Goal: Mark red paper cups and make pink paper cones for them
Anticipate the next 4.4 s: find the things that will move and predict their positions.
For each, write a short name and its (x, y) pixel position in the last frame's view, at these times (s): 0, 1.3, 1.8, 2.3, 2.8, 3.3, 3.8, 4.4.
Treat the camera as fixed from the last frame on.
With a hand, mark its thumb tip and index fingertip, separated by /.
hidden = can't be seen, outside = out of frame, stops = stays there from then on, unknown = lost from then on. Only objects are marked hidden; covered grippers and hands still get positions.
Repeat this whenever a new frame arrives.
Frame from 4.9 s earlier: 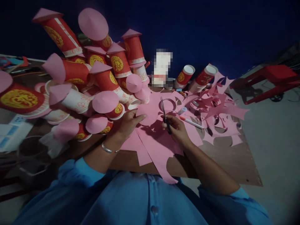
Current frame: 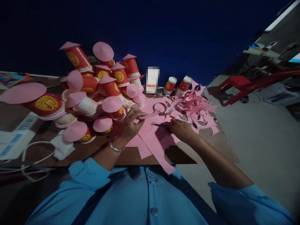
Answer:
pink paper circle: (145, 117) (146, 121) (148, 117) (147, 120) (148, 123) (150, 126) (150, 122) (146, 121)

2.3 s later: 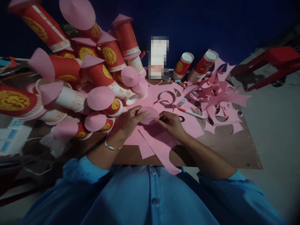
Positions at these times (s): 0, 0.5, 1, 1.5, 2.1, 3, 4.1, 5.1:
pink paper circle: (149, 116) (149, 120) (152, 123) (152, 120) (148, 117) (151, 117) (154, 117) (154, 117)
white and blue glue stick: (182, 103) (182, 103) (182, 103) (182, 103) (182, 103) (182, 103) (195, 82) (161, 112)
pink paper sheet with a curved tail: (162, 143) (162, 143) (162, 143) (162, 143) (160, 146) (158, 137) stops
right hand: (154, 119)/(158, 121) (156, 117)/(158, 119) (156, 116)/(160, 118) (158, 115)/(161, 110) (160, 145)/(156, 139) (155, 131)/(151, 127) (203, 77)/(199, 78) (172, 107)/(168, 116)

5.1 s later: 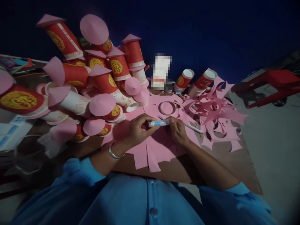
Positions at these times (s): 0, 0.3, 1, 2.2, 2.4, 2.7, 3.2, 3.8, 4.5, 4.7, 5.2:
white and blue glue stick: (158, 123) (157, 125) (158, 125) (156, 125) (158, 123) (157, 123) (179, 111) (173, 116) (169, 117) (158, 125) (150, 129)
left hand: (156, 126)/(154, 122) (155, 126)/(153, 123) (156, 127)/(154, 124) (156, 126)/(154, 123) (156, 126)/(154, 123) (157, 125)/(153, 123) (155, 126)/(156, 117) (147, 134)/(151, 128) (145, 135)/(146, 133) (142, 134)/(142, 134) (141, 134)/(141, 135)
right hand: (169, 119)/(165, 127) (167, 120)/(167, 130) (167, 120)/(166, 129) (165, 121)/(163, 125) (161, 126)/(159, 121) (162, 123)/(157, 123) (178, 110)/(177, 110) (169, 114)/(170, 111) (165, 117)/(168, 115) (156, 126)/(157, 124) (148, 129)/(149, 129)

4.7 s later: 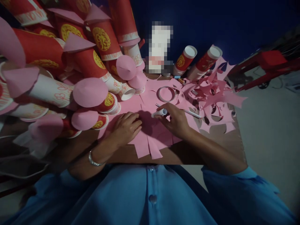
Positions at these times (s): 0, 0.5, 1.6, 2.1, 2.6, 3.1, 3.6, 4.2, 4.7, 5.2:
white and blue glue stick: (160, 113) (150, 118) (151, 117) (151, 113) (163, 110) (149, 116) (157, 111) (170, 111) (157, 128) (158, 126)
left hand: (141, 124)/(141, 123) (140, 124)/(140, 125) (137, 125)/(139, 126) (141, 124)/(141, 124) (140, 125)/(142, 124) (138, 125)/(140, 124) (142, 124)/(143, 123) (141, 124)/(142, 119) (156, 125)/(156, 122) (155, 124)/(154, 122)
right hand: (157, 114)/(157, 112) (148, 118)/(148, 118) (150, 117)/(150, 118) (149, 114)/(150, 115) (158, 111)/(159, 111) (147, 117)/(148, 118) (154, 112)/(156, 112) (171, 111)/(171, 105) (166, 118)/(157, 119) (166, 123)/(162, 116)

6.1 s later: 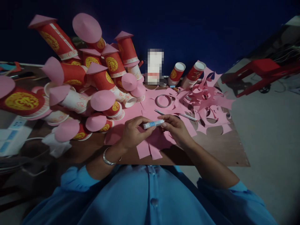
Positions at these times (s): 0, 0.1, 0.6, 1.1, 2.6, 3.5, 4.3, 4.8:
pink paper circle: (150, 126) (150, 126) (150, 126) (150, 126) (151, 113) (151, 121) stops
white and blue glue stick: (154, 124) (155, 125) (192, 102) stops
left hand: (153, 125)/(151, 124) (154, 126)/(153, 125) (150, 124)/(151, 122) (149, 123)/(149, 123) (149, 114)/(143, 112) (153, 115)/(149, 116) (153, 115)/(149, 113) (154, 115)/(152, 115)
right hand: (161, 124)/(159, 118) (160, 125)/(159, 122) (191, 101)/(187, 98) (190, 102)/(189, 95) (159, 117)/(160, 112) (159, 114)/(163, 119) (162, 114)/(163, 117) (161, 115)/(163, 117)

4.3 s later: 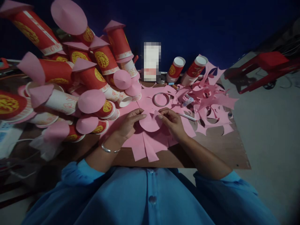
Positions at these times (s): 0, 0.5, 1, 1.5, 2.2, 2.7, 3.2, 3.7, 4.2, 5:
left hand: (148, 116)/(145, 114) (150, 116)/(148, 116) (151, 117)/(151, 110) (152, 120)/(153, 110) (152, 122)/(153, 111) (153, 123)/(152, 110) (154, 124)/(152, 110) (156, 122)/(154, 111) (154, 123)/(154, 111) (152, 123)/(152, 111)
right hand: (158, 115)/(160, 118) (157, 117)/(160, 118) (156, 118)/(161, 120) (156, 118)/(162, 120) (156, 119)/(158, 114) (157, 117)/(158, 112) (156, 119)/(157, 112) (154, 122)/(155, 114) (154, 120)/(154, 116) (157, 117)/(159, 121)

